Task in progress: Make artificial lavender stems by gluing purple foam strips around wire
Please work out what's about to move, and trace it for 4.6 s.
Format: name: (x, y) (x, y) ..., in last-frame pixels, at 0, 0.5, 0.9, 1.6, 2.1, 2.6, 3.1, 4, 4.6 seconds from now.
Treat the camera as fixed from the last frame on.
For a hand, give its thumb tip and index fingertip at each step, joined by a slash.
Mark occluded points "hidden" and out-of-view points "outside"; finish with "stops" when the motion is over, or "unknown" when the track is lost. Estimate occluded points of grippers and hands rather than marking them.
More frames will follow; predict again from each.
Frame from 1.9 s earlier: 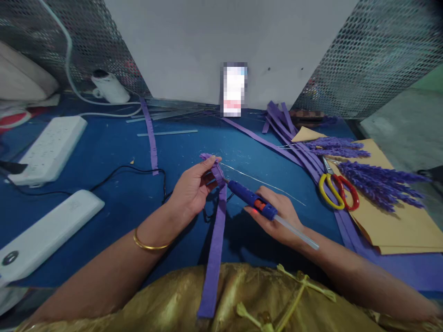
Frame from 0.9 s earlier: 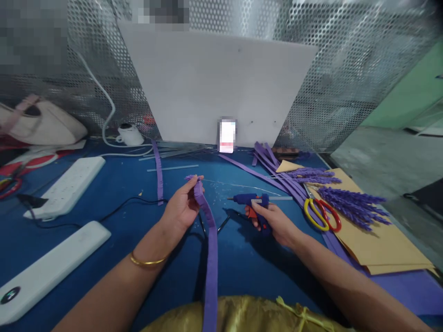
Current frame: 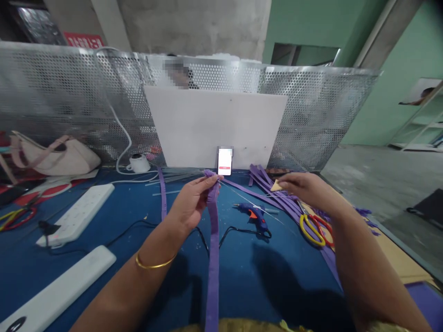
purple foam strip wound on wire stem: (213, 198) (227, 203) (225, 199) (232, 195) (231, 200) (233, 202) (231, 200) (231, 196) (233, 193)
left hand: (220, 176)/(220, 177) (236, 193)/(237, 196) (236, 192)/(232, 200) (233, 190)/(234, 201) (236, 195)/(233, 203) (234, 200)/(230, 211) (232, 197)/(231, 205) (232, 201)/(234, 201) (234, 197)/(234, 199)
right hand: (280, 185)/(277, 189) (229, 189)/(222, 188) (230, 189)/(228, 188) (236, 184)/(233, 182) (235, 191)/(234, 189) (238, 197)/(237, 193) (232, 193)/(235, 192) (223, 191)/(235, 192) (224, 187)/(234, 190)

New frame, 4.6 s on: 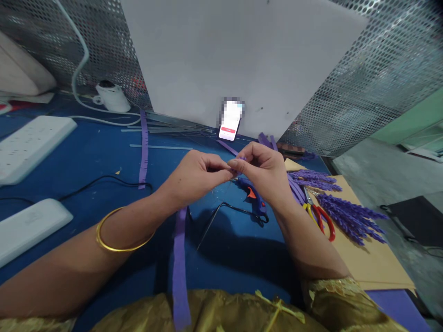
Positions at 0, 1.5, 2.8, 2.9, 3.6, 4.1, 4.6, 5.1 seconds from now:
purple foam strip wound on wire stem: (237, 169) (233, 175) (233, 178) (232, 178) (229, 178) (233, 174) (234, 170) (233, 167)
left hand: (238, 175)/(237, 178) (232, 172)/(228, 180) (233, 175)/(233, 180) (233, 176)/(230, 181) (239, 170)/(236, 171) (237, 174)/(238, 162) (240, 175)/(236, 156) (237, 171)/(237, 158)
right hand: (226, 159)/(240, 166) (236, 176)/(239, 172) (232, 168)/(236, 173) (232, 168)/(236, 174) (228, 165)/(236, 172) (232, 165)/(238, 170) (233, 152)/(230, 161) (235, 172)/(233, 150)

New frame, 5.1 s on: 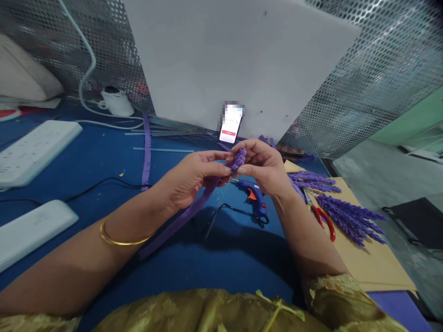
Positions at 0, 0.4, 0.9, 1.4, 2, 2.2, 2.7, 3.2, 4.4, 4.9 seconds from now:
purple foam strip wound on wire stem: (233, 169) (235, 173) (237, 170) (235, 168) (216, 144) (217, 142) (213, 144) (216, 143) (215, 147) (216, 150)
left hand: (237, 172)/(237, 160) (235, 171)/(237, 164) (237, 170)/(238, 159) (237, 175)/(238, 157) (222, 149)/(214, 133) (229, 146)/(223, 143) (229, 150)/(217, 145) (232, 152)/(222, 146) (230, 150)/(223, 154) (224, 138)/(225, 149)
right hand: (236, 173)/(234, 152) (239, 171)/(241, 158) (233, 165)/(242, 159) (228, 164)/(242, 162) (219, 168)/(223, 172) (224, 167)/(224, 171) (226, 170)/(222, 172) (228, 168)/(225, 172) (224, 171)/(227, 179) (228, 169)/(229, 175)

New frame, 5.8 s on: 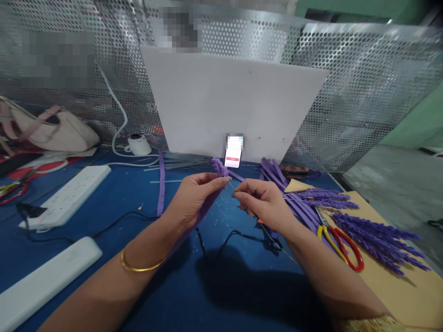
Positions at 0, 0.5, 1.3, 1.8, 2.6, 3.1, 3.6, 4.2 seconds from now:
blue hot glue gun: (270, 233) (270, 233) (270, 233) (263, 216) (267, 208) (252, 190) (253, 199) (249, 201)
purple foam strip wound on wire stem: (222, 173) (219, 175) (212, 180) (192, 180) (196, 182) (203, 183) (212, 186) (214, 188)
left hand: (234, 178)/(229, 179) (232, 179)/(227, 181) (229, 174)/(223, 176) (199, 155)/(197, 158) (196, 160)/(201, 160) (204, 162)/(207, 161) (217, 168)/(219, 168) (221, 170)/(221, 171)
right hand: (234, 194)/(236, 200) (245, 175)/(241, 170) (238, 188)/(235, 192) (268, 218)/(275, 223) (271, 227)/(271, 222) (246, 196)/(241, 205) (243, 209)/(246, 184) (238, 212)/(243, 185)

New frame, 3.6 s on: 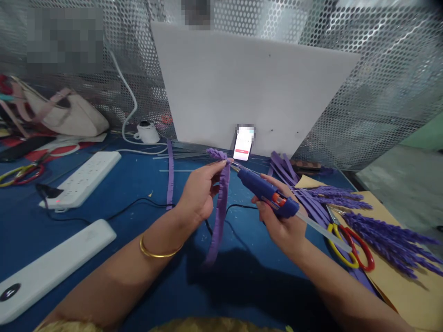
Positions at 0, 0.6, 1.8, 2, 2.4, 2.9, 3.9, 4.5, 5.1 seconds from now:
blue hot glue gun: (269, 193) (264, 195) (260, 198) (260, 199) (262, 197) (260, 199) (256, 205) (254, 207) (252, 208)
right hand: (257, 202)/(261, 177) (251, 205)/(258, 178) (250, 207)/(257, 181) (250, 208)/(257, 181) (250, 206)/(259, 180) (250, 207)/(257, 183) (247, 212)/(253, 187) (245, 214)/(250, 190) (243, 216)/(246, 194)

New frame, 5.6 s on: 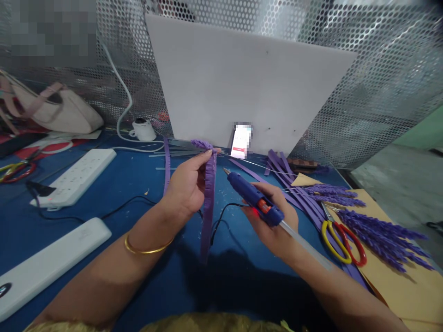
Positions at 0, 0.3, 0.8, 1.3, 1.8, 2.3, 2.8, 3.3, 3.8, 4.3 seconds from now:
blue hot glue gun: (255, 198) (264, 183) (250, 190) (243, 191) (246, 198) (248, 206) stops
purple foam strip wound on wire stem: (210, 172) (199, 168) (191, 163) (198, 166) (187, 190) (243, 237) (250, 244) (258, 254) (258, 252) (261, 255)
left hand: (213, 151)/(218, 149) (200, 143)/(203, 143) (192, 136)/(196, 138) (201, 142)/(208, 143) (201, 154)/(219, 152) (249, 227)/(251, 229) (257, 240)/(256, 237) (261, 253)/(260, 252) (260, 247)/(257, 249) (260, 255)/(260, 257)
right hand: (244, 209)/(252, 187) (253, 191)/(256, 185) (247, 186)/(244, 189) (240, 199)/(251, 203) (253, 207)/(258, 208) (263, 219)/(254, 214) (257, 235)/(249, 226) (258, 245)/(254, 238) (263, 250)/(250, 228) (264, 250)/(256, 235)

